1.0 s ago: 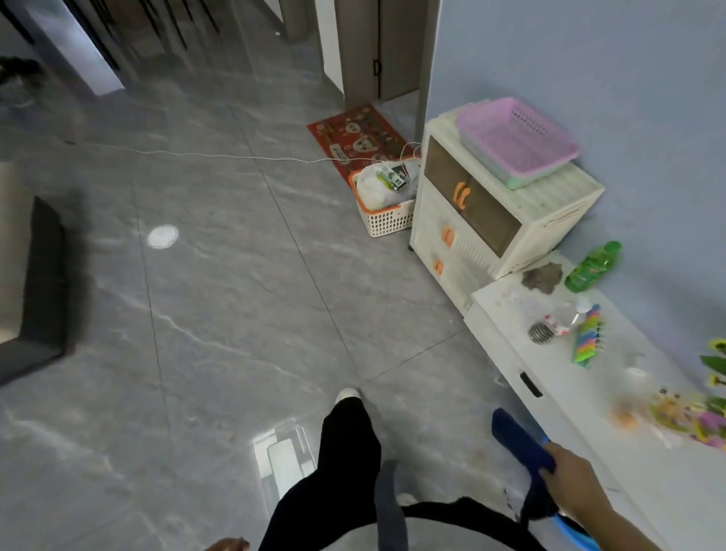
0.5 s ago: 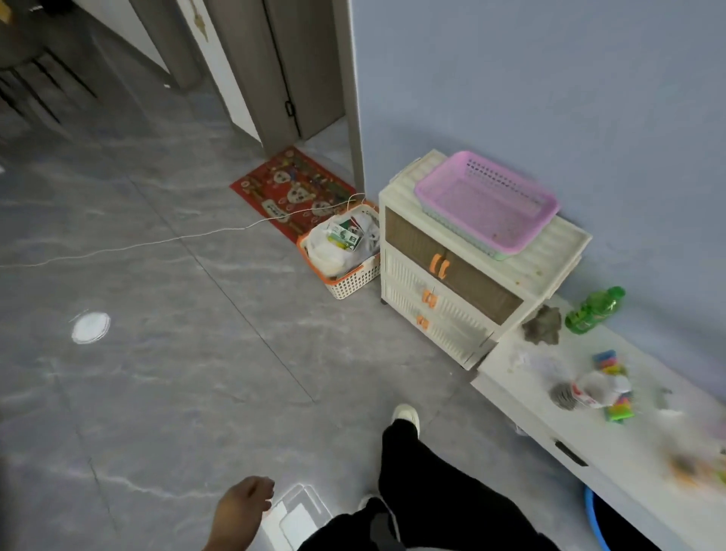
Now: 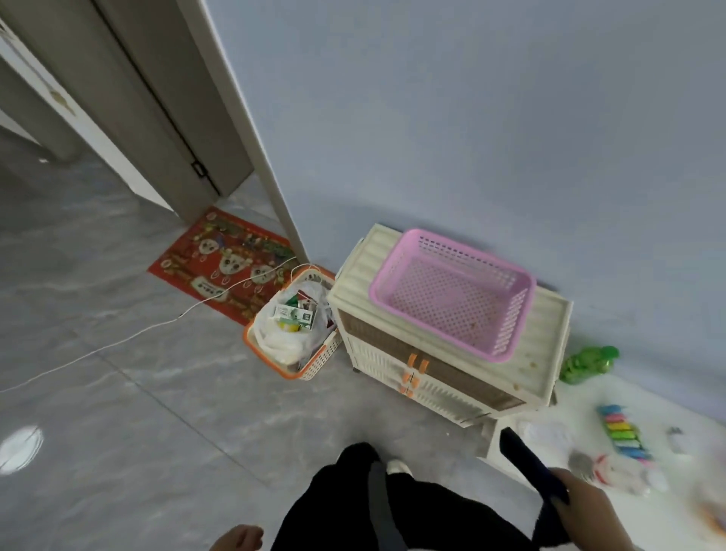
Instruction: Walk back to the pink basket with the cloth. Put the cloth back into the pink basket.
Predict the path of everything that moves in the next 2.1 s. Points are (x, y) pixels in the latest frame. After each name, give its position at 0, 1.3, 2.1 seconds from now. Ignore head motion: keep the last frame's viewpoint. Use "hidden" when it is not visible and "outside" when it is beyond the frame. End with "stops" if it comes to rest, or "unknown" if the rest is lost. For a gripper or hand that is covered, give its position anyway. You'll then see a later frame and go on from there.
dark blue cloth: hidden (479, 270) (445, 293)

